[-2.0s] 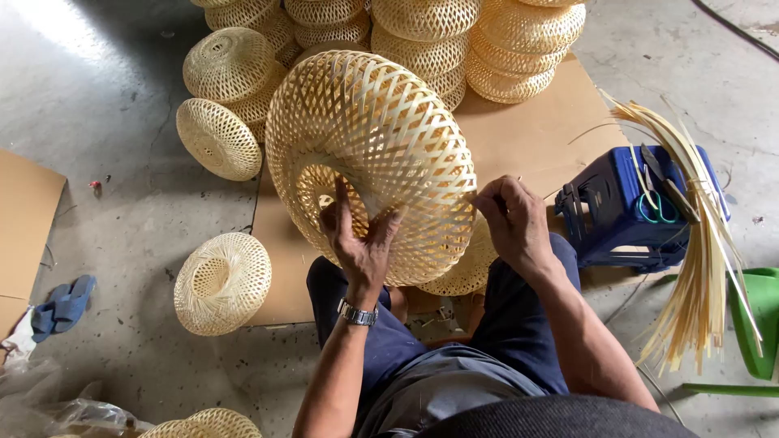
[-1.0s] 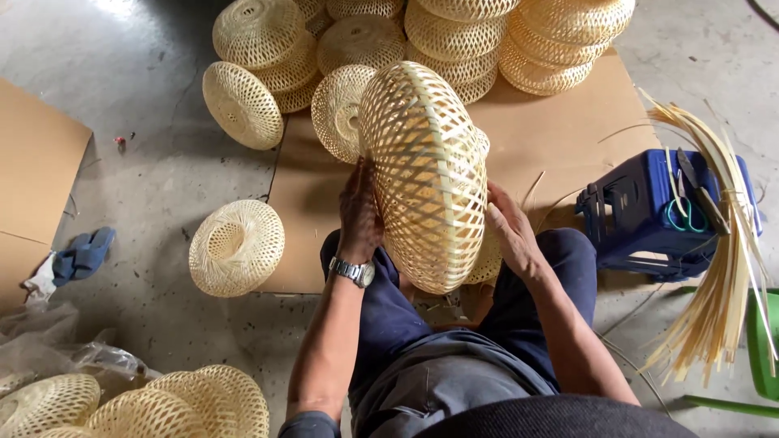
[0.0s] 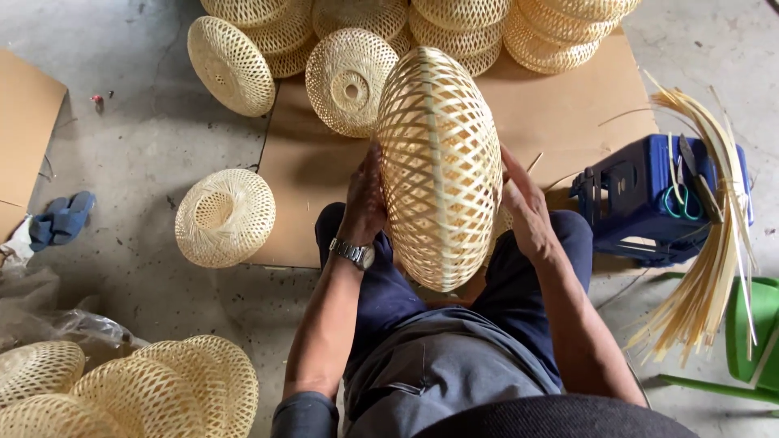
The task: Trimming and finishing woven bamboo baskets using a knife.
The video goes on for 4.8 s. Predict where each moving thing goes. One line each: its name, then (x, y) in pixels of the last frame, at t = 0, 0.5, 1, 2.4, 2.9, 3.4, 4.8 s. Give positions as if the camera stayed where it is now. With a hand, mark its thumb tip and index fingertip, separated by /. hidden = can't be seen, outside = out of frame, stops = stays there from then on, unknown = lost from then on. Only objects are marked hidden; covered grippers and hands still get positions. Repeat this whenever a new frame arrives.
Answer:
round woven bamboo basket: (438, 169) (452, 183) (446, 176) (454, 185) (459, 197) (445, 185) (80, 212)
left hand: (372, 148)/(395, 137) (405, 186)/(397, 153) (382, 163)/(409, 160) (396, 170)/(414, 156) (408, 177)/(421, 168) (388, 159)/(400, 148) (141, 217)/(5, 233)
right hand: (507, 183)/(498, 142) (517, 166)/(496, 153) (516, 169)/(492, 152) (508, 163)/(501, 146) (516, 156)/(491, 164) (509, 164)/(494, 151) unknown

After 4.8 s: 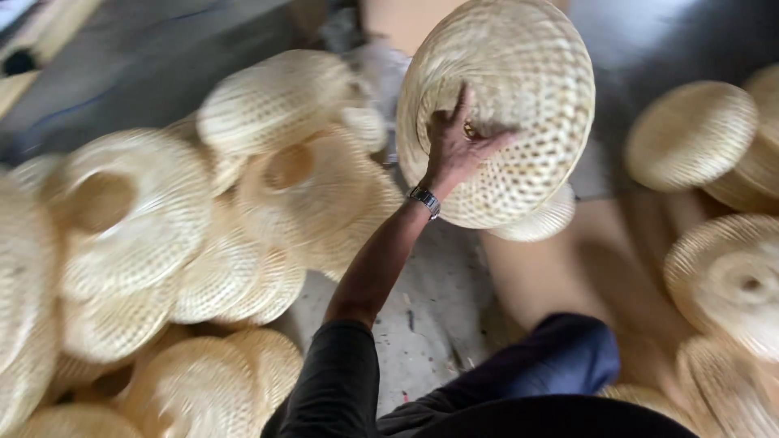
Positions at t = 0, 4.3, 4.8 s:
round woven bamboo basket: (539, 219) (531, 199) (644, 188)
left hand: (510, 148)/(459, 83) (541, 222)/(536, 210) (663, 199)/(650, 190)

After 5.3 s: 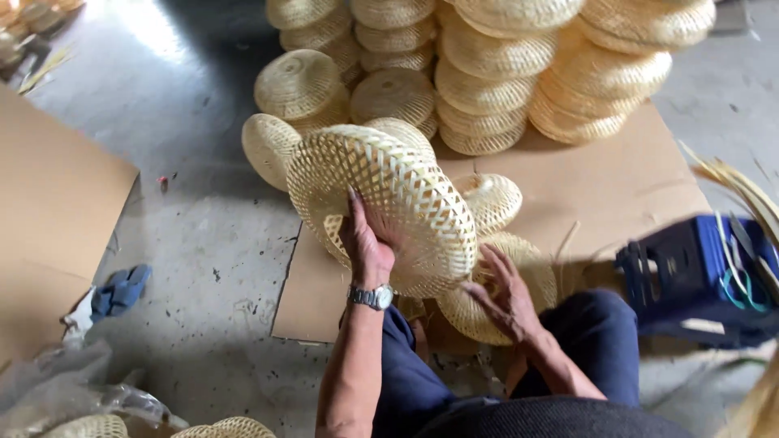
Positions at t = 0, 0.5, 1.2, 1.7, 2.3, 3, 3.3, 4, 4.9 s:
round woven bamboo basket: (381, 209) (435, 199) (468, 223) (470, 236) (456, 222) (389, 227) (385, 223) (391, 232) (383, 229)
knife with wooden handle: (755, 258) (755, 258) (709, 275) (698, 278) (653, 310) (567, 330) (547, 341) hidden (533, 346)
left hand: (350, 196)/(359, 185) (429, 187)/(428, 176) (462, 215)/(452, 201) (460, 225)/(454, 212) (449, 222)/(437, 205) (375, 261)/(363, 226) (374, 267)/(369, 235) (377, 274)/(375, 241) (381, 267)/(371, 236)
right hand: (464, 289)/(486, 242) (642, 329)/(655, 320) (704, 296)/(702, 288) (700, 286)/(706, 279) (623, 304)/(605, 283) (527, 321)/(522, 276) (503, 333)/(512, 264) (526, 289)/(526, 254) (491, 342)/(506, 274)

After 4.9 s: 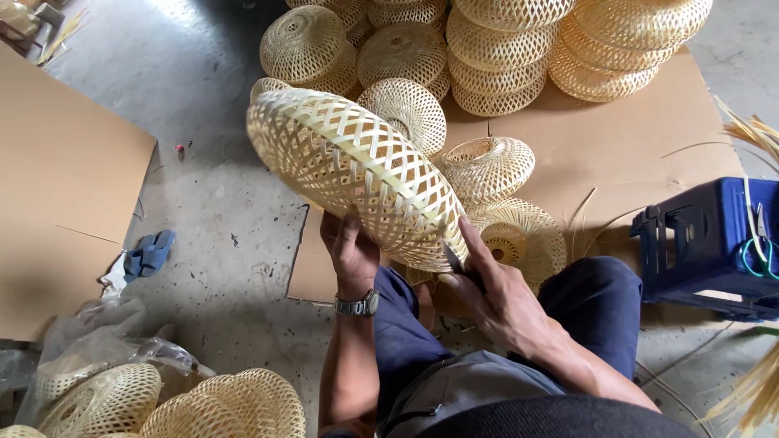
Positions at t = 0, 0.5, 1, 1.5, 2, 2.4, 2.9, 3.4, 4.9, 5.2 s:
round woven bamboo basket: (355, 179) (344, 181) (357, 196) (381, 200) (396, 205) (375, 189) (342, 187) (371, 189) (409, 171) (407, 164)
knife with wooden handle: (467, 274) (462, 256) (550, 274) (533, 243) (558, 237) (528, 252) (510, 273) (543, 259) (531, 303) (527, 300)
left hand: (352, 214)/(347, 188) (372, 224)/(353, 198) (366, 213)/(357, 193) (367, 208)/(366, 185) (388, 209)/(391, 184) (405, 208)/(398, 196) (411, 207)/(400, 196) (423, 210)/(414, 188) (365, 159)/(385, 155) (367, 164)/(382, 160)
right hand: (454, 282)/(467, 215) (444, 255)/(451, 201) (533, 217)/(539, 182) (488, 262)/(466, 202) (492, 253)/(463, 221) (509, 242)/(512, 193) (454, 258)/(447, 212) (487, 258)/(453, 232) (494, 257)/(494, 226) (494, 253)/(491, 224)

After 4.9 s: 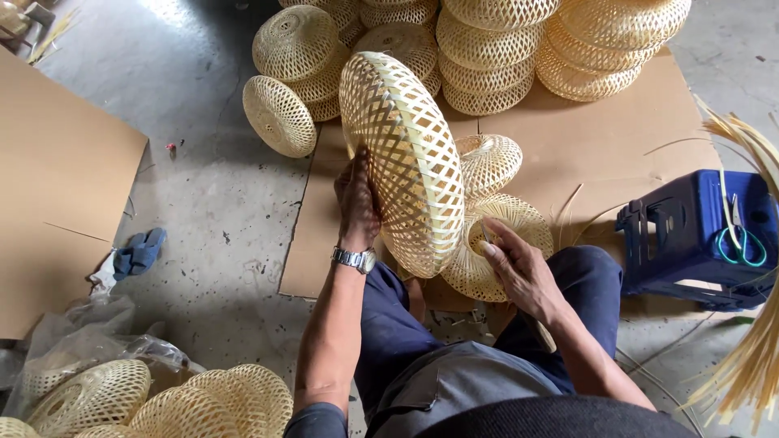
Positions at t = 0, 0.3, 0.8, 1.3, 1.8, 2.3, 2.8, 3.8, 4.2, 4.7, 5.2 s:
round woven bamboo basket: (402, 164) (400, 158) (386, 142) (388, 150) (389, 164) (389, 155) (390, 155) (373, 144) (372, 144) (372, 145) (375, 161)
knife with wooden handle: (520, 292) (515, 290) (488, 278) (468, 256) (471, 259) (467, 260) (470, 255) (472, 259) (472, 259) (473, 258) (490, 290)
left hand: (359, 152)/(378, 148) (361, 157)/(375, 153) (359, 159)/(366, 153) (359, 166)/(368, 159) (339, 180)/(357, 168) (345, 179)/(363, 166) (350, 183)/(366, 168) (348, 183)/(353, 163) (348, 183)/(350, 164) (352, 187)/(356, 169) (346, 195)/(359, 180)
right hand: (484, 248)/(484, 219) (484, 243)/(482, 216) (458, 251)/(475, 196) (449, 250)/(456, 202) (457, 257)/(465, 203) (451, 262)/(464, 200) (452, 256)/(454, 204) (456, 261)/(465, 202) (455, 262)/(464, 205) (454, 260)/(462, 204) (464, 246)/(463, 212)

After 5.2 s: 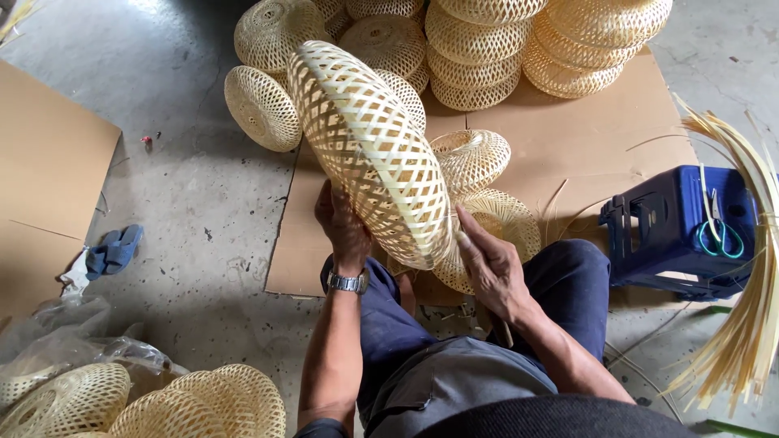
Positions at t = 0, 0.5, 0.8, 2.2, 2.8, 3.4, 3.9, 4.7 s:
round woven bamboo basket: (370, 155) (370, 168) (380, 171) (383, 156) (365, 113) (365, 130) (369, 130) (372, 131)
knife with wooden handle: (487, 286) (532, 253) (472, 257) (508, 291) (504, 277) (464, 253) (459, 253) (484, 269)
left hand: (340, 190)/(353, 175) (331, 189)/(349, 177) (321, 189)/(347, 165) (362, 154)/(369, 168) (308, 143)/(329, 129) (312, 150)/(323, 130) (304, 146)/(323, 129) (322, 155)/(335, 146)
right hand: (461, 242)/(459, 207) (538, 191)/(549, 161) (447, 251)/(454, 195) (478, 233)/(476, 212) (477, 241)/(476, 202) (449, 255)/(453, 207) (444, 257)/(449, 206) (452, 224)/(452, 189)

